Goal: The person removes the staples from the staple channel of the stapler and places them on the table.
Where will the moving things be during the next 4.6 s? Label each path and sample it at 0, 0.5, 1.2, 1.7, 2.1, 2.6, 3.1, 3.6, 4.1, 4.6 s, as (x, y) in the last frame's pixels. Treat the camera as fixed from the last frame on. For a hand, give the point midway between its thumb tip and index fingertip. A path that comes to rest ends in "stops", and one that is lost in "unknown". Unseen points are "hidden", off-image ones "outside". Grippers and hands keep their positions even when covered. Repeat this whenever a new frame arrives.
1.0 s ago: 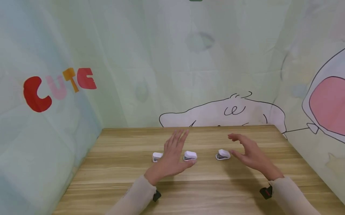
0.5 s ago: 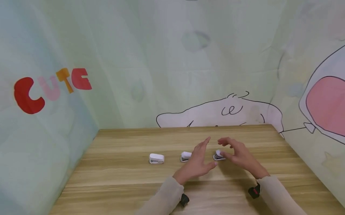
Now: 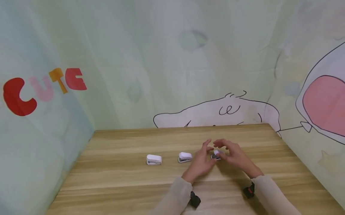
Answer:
small white stapler: (216, 156) (216, 155) (220, 155) (223, 155) (222, 156) (219, 156) (217, 156) stops
right hand: (208, 148) (209, 149) (217, 145) (225, 147) (218, 147) (212, 151) (211, 151) (211, 151) (209, 152) (208, 154)

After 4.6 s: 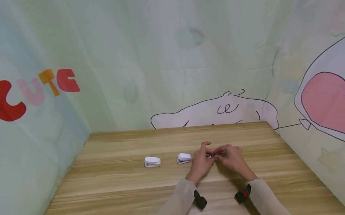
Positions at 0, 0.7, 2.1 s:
small white stapler: (215, 156) (221, 156) (223, 156)
right hand: (208, 154) (215, 153) (221, 154)

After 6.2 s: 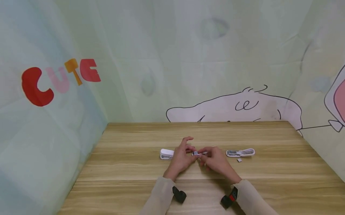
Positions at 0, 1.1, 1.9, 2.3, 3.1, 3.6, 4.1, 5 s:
short silver staple strip: (196, 153) (196, 153) (196, 153) (195, 153) (207, 158) stops
left hand: (189, 145) (189, 145) (188, 145) (189, 146) (189, 146) (190, 146) (187, 142) (156, 148)
right hand: (191, 154) (190, 152) (189, 153) (191, 152) (201, 158) (204, 158) (200, 147) (158, 145)

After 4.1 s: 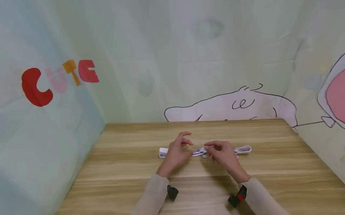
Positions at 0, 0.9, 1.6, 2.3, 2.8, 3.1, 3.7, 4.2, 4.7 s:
left hand: (185, 141) (155, 147) stops
right hand: (198, 145) (156, 144) (159, 144) (168, 145) (161, 155) (160, 155) (158, 154) (157, 152) (160, 151)

